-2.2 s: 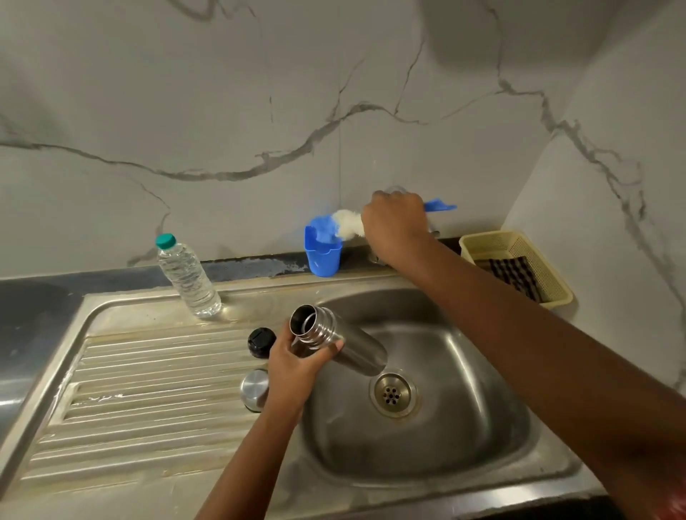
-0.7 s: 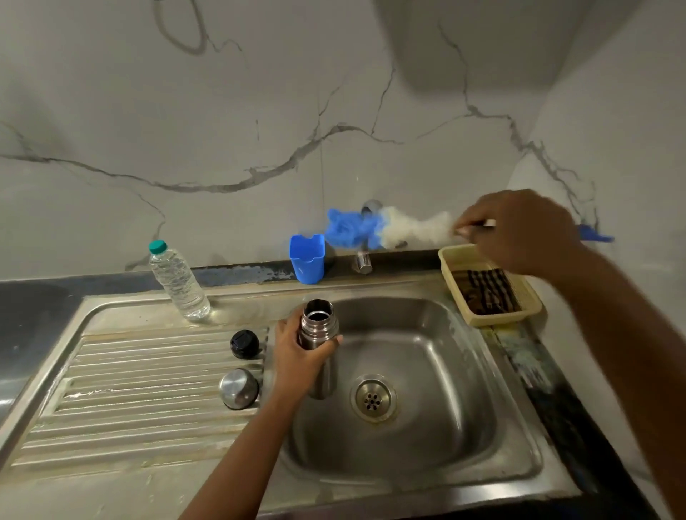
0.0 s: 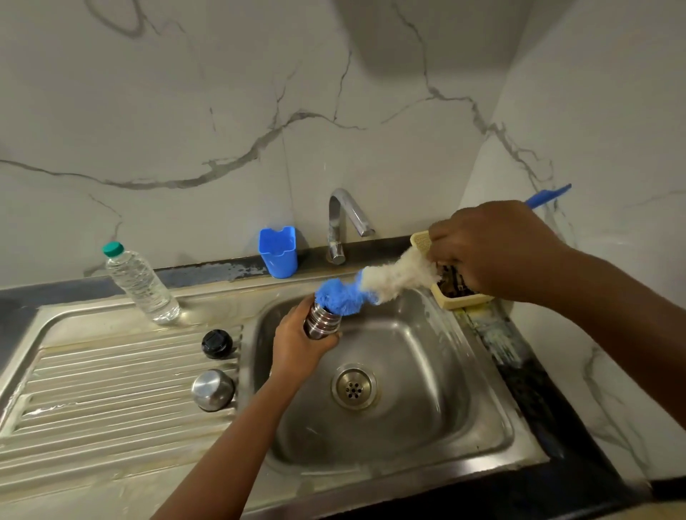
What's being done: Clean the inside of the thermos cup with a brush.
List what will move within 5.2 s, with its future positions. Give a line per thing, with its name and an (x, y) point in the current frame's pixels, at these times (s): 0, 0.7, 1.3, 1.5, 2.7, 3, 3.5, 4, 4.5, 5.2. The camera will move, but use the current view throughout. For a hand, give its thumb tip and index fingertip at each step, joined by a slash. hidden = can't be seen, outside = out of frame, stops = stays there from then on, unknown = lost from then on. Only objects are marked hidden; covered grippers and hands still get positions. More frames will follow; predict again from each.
stainless steel thermos body: (320, 326) (312, 348) (342, 345) (329, 340) (284, 332) (273, 338) (288, 349) (285, 354) (270, 350) (292, 344)
blue and white bottle brush: (416, 268) (395, 323) (415, 333) (418, 343) (371, 327) (365, 332) (372, 349) (367, 355) (372, 348) (386, 346)
left hand: (339, 338)/(321, 296) (353, 365)/(352, 317) (389, 363)/(390, 313) (367, 365)/(379, 317) (330, 344)/(343, 295) (319, 350)/(331, 300) (332, 367)/(348, 320) (329, 371)/(344, 325) (313, 367)/(328, 319) (333, 363)/(348, 316)
right hand: (452, 266)/(436, 265) (415, 316)/(415, 325) (403, 332)/(399, 329) (405, 344)/(399, 340) (379, 325)/(392, 332) (389, 332)/(406, 342) (378, 350)/(393, 356) (371, 356)/(374, 361) (405, 348)/(408, 354) (412, 346)/(419, 360)

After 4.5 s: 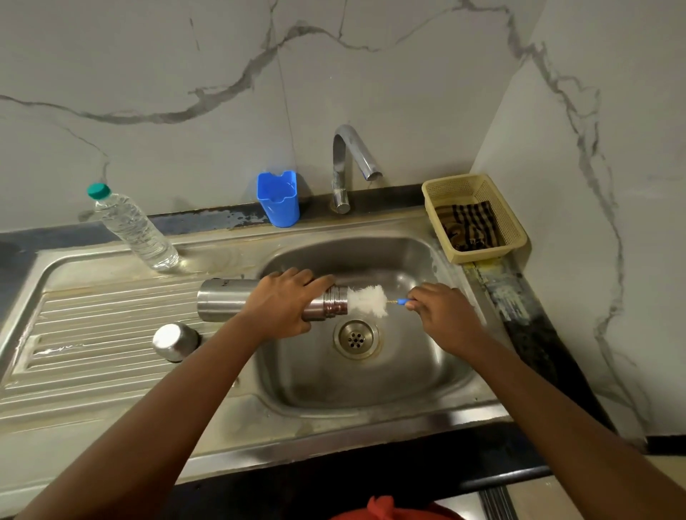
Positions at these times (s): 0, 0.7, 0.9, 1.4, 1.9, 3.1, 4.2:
stainless steel thermos body: (269, 300) (292, 294) (313, 295) (295, 308) (306, 303) (286, 304) (285, 291)
blue and white bottle brush: (375, 301) (390, 300) (397, 305) (391, 313) (397, 312) (419, 312) (430, 320)
left hand: (314, 319)/(330, 271) (334, 315)/(351, 268) (348, 331)/(370, 287) (327, 340)/(351, 293) (341, 333)/(362, 290) (318, 341)/(346, 291) (315, 327)/(345, 279)
right hand: (410, 302)/(413, 308) (417, 300)/(424, 315) (401, 303)/(408, 320) (410, 310)/(418, 320) (404, 308)/(412, 317) (452, 311)/(460, 326) (465, 319)/(474, 341)

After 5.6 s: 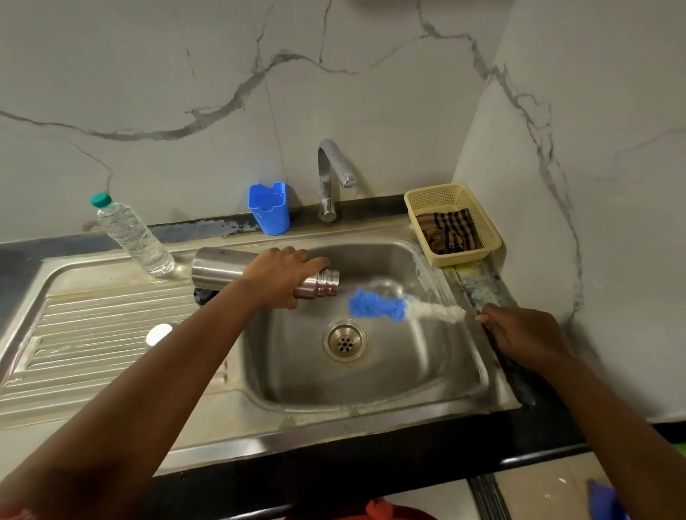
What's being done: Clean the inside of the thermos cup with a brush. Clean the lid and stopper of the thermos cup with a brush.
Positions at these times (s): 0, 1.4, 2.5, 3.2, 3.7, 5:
stainless steel thermos body: (263, 274) (81, 306) (73, 306) stops
blue and white bottle brush: (439, 312) (347, 300) (334, 291) (287, 180) (291, 164) (347, 304)
steel thermos lid cup: (161, 337) (161, 337) (170, 338) (234, 281) (251, 280) (264, 289)
left hand: (295, 297)/(324, 257) (108, 283)/(35, 266) (202, 333)/(163, 317) (227, 267)/(222, 279) (243, 274)/(239, 274) (262, 293)/(271, 287)
right hand: (483, 315)/(487, 324) (383, 316)/(384, 331) (362, 311)/(361, 317) (311, 179)/(313, 186) (321, 164)/(319, 159) (375, 313)/(380, 323)

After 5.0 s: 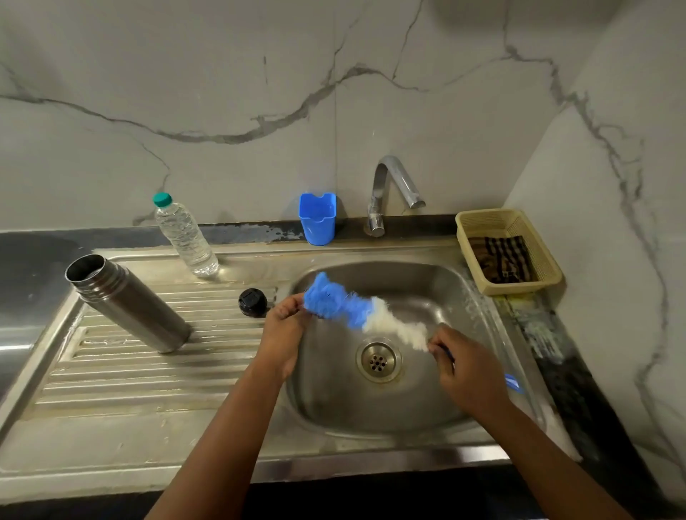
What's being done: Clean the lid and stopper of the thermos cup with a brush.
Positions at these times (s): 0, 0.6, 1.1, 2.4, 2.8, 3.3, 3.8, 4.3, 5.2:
blue and white bottle brush: (403, 330) (420, 343) (415, 334) (421, 328) (421, 338) (430, 332) (436, 336) (441, 333) (412, 328)
steel thermos lid cup: (314, 303) (324, 300) (335, 303) (343, 296) (328, 304) (344, 299) (347, 299) (335, 311) (343, 334)
left hand: (312, 308)/(322, 303) (315, 294)/(323, 294) (319, 296)/(329, 291) (328, 295)/(341, 299) (327, 305)/(336, 306) (323, 301)/(337, 304) (325, 303)/(340, 302) (348, 334)/(326, 298) (341, 358)/(350, 319)
right hand: (433, 343)/(439, 354) (452, 357)/(455, 370) (444, 356)/(447, 368) (452, 354)/(450, 364) (455, 357)/(454, 365) (459, 360)/(457, 370) (464, 367)/(462, 375) (475, 349)/(474, 359) (449, 325)/(438, 330)

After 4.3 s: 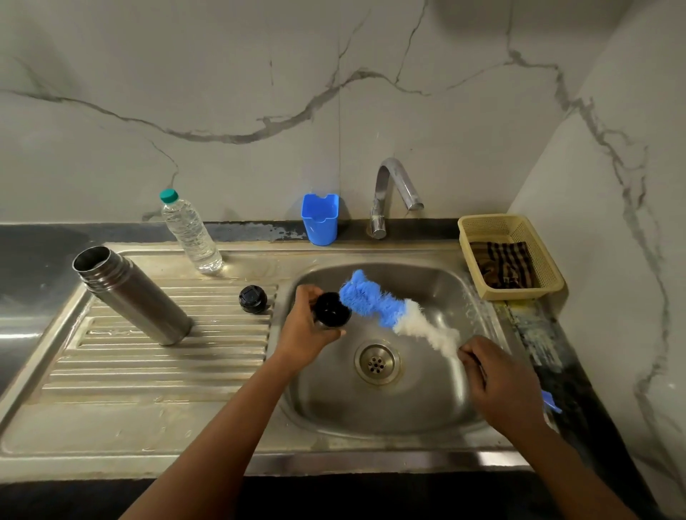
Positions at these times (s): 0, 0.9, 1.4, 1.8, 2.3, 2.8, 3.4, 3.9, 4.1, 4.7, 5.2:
blue and white bottle brush: (435, 336) (405, 328) (401, 352) (402, 327) (406, 331) (400, 355) (408, 351) (437, 353) (427, 350) (415, 343) (413, 344)
steel thermos lid cup: (331, 310) (339, 334) (331, 322) (328, 325) (330, 318) (330, 327) (329, 328) (331, 354) (327, 355) (222, 354) (213, 353)
left hand: (344, 333)/(323, 296) (336, 357)/(347, 318) (329, 338)/(338, 301) (325, 345)/(337, 308) (325, 337)/(337, 299) (324, 344)/(335, 312) (324, 349)/(331, 312) (314, 367)/(333, 349) (318, 368)/(334, 337) (247, 366)/(217, 342) (241, 366)/(204, 341)
right hand: (468, 352)/(467, 363) (443, 327)/(431, 332) (423, 362)/(428, 371) (444, 332)/(428, 336) (437, 343)/(435, 348) (421, 366)/(431, 372) (431, 364)/(442, 371) (466, 362)/(466, 367) (455, 358)/(455, 364) (438, 361)/(443, 369) (437, 364)/(440, 371)

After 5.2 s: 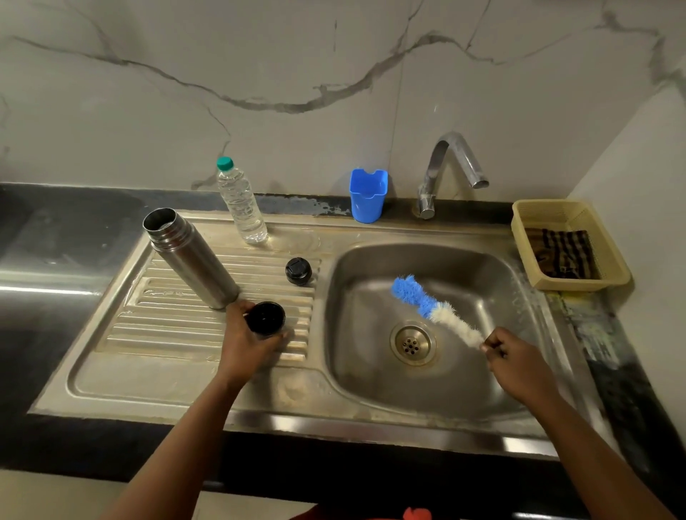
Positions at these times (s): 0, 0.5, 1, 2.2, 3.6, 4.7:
blue and white bottle brush: (461, 327) (464, 326) (465, 328) (403, 176) (460, 295) (474, 311)
black thermos stopper: (299, 271) (299, 271) (300, 270) (360, 257) (382, 263) (388, 261)
left hand: (288, 334)/(254, 308) (281, 334)/(273, 299) (314, 289)/(293, 252) (365, 243)/(355, 254) (384, 271)/(376, 251) (393, 262)/(380, 245)
right hand: (485, 349)/(489, 357) (486, 346)/(492, 355) (487, 350)/(492, 359) (429, 183)/(421, 173) (488, 320)/(494, 330) (500, 339)/(502, 350)

